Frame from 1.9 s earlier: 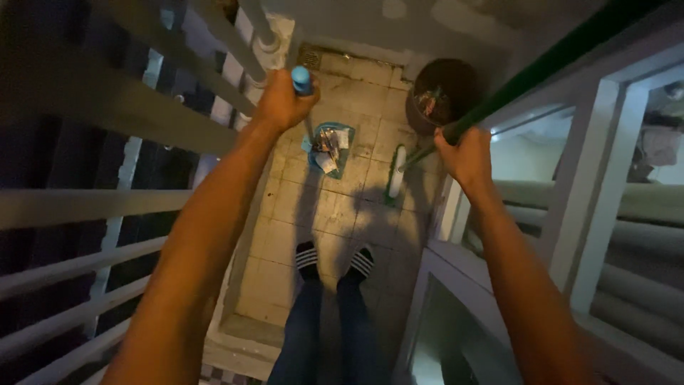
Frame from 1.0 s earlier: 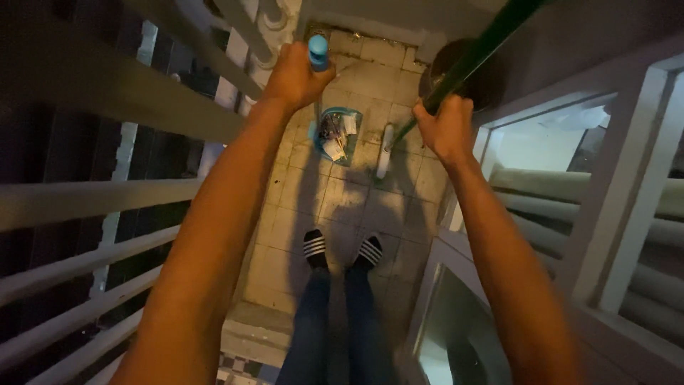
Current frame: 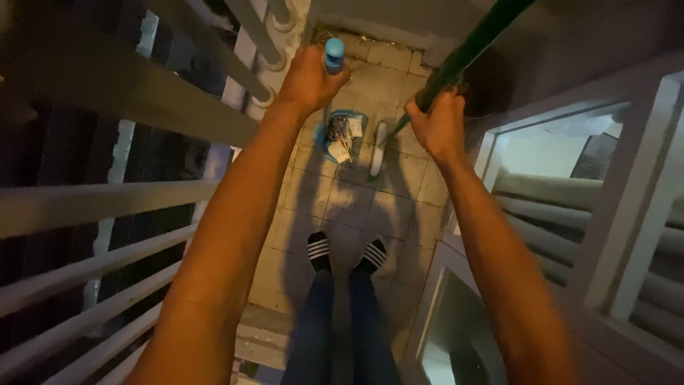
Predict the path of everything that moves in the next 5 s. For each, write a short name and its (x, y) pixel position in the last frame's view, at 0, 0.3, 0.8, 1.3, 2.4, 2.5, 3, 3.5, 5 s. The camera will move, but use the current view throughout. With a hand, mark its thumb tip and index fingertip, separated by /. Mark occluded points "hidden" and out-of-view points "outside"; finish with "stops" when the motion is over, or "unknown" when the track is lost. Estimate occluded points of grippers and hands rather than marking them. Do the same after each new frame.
green broom: (417, 109) (414, 110) (415, 106) (408, 104) (406, 106) (405, 107) (398, 106) (405, 117) (349, 106)
blue long-handled dustpan: (341, 135) (342, 134) (341, 135) (341, 135) (339, 134) (339, 134) (339, 134) (331, 141) (293, 155)
left hand: (349, 69)/(336, 74) (346, 63)/(329, 76) (348, 67)/(335, 73) (345, 57)/(329, 73) (336, 56)/(323, 67) (337, 58)/(322, 66) (339, 61)/(325, 68) (301, 80)/(297, 77) (234, 80)/(208, 20)
right hand: (411, 101)/(419, 99) (411, 97)/(420, 100) (410, 96)/(419, 97) (406, 92)/(411, 97) (401, 94)/(414, 93) (400, 95)/(410, 95) (393, 99)/(400, 97) (397, 110)/(406, 108) (336, 106)/(352, 103)

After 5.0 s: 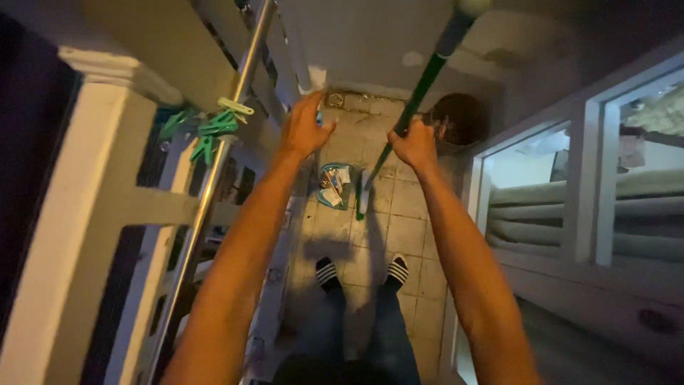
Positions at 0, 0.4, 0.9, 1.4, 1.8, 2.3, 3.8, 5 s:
green broom: (399, 133) (398, 144) (440, 135) (438, 144) (432, 140) (435, 141) (443, 129) (394, 124)
left hand: (336, 120)/(323, 88) (426, 119)/(415, 72) (460, 133)/(461, 114) (449, 148)/(453, 128) (447, 141)/(448, 123) (443, 142)/(439, 135) (447, 131)/(451, 124) (393, 129)/(402, 112)
right hand: (391, 132)/(399, 131) (400, 131)/(403, 121) (430, 144)/(435, 139) (431, 153)/(427, 151) (426, 156)/(428, 146) (434, 161)/(435, 144) (445, 150)/(445, 131) (380, 144)/(386, 129)

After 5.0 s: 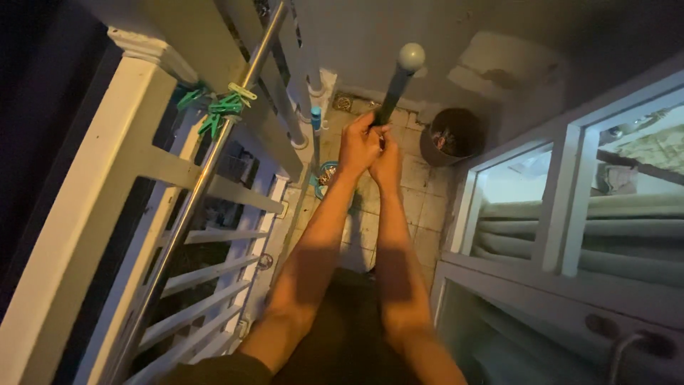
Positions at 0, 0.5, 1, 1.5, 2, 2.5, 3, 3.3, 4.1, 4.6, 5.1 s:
green broom: (379, 123) (412, 128) (422, 132) (382, 121) (379, 118) (421, 126) (417, 127) (391, 121) (384, 120) (425, 128) (416, 125)
left hand: (377, 127)/(386, 113) (413, 132)/(423, 119) (429, 136)/(432, 129) (384, 124)/(389, 114) (376, 120)/(374, 122) (422, 130)/(430, 123) (424, 131)/(426, 119) (394, 126)/(398, 115) (382, 125)/(388, 119) (427, 133)/(433, 127) (418, 131)/(424, 121)
right hand: (366, 140)/(373, 127) (402, 146)/(411, 134) (415, 146)/(419, 137) (374, 136)/(376, 126) (368, 134)/(372, 122) (410, 142)/(417, 134) (409, 144)/(415, 133) (383, 138)/(387, 129) (374, 138)/(379, 125) (413, 148)/(418, 136) (405, 143)/(412, 134)

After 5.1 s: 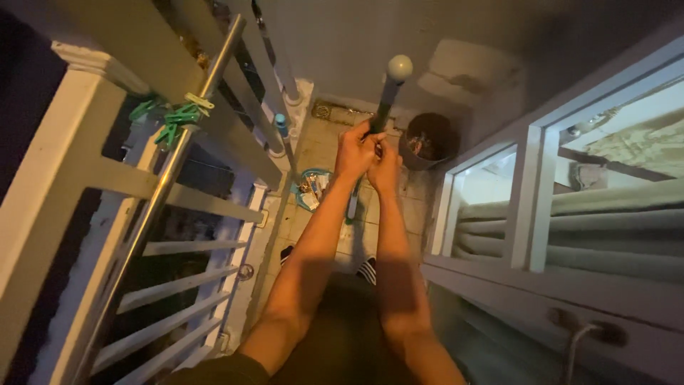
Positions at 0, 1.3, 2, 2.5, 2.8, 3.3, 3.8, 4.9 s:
green broom: (376, 128) (372, 125) (370, 123) (334, 116) (333, 119) (376, 128) (382, 128) (345, 118)
left hand: (377, 134)/(382, 124) (367, 130)/(375, 122) (374, 126)/(376, 120) (334, 120)/(335, 118) (335, 121)/(334, 121) (371, 133)/(381, 125) (382, 134)/(390, 124) (346, 122)/(347, 120)
right hand: (368, 147)/(375, 137) (362, 143)/(366, 131) (365, 141)/(367, 132) (328, 135)/(333, 127) (326, 138)/(330, 128) (368, 141)/(373, 133) (376, 146)/(381, 136) (337, 137)/(341, 126)

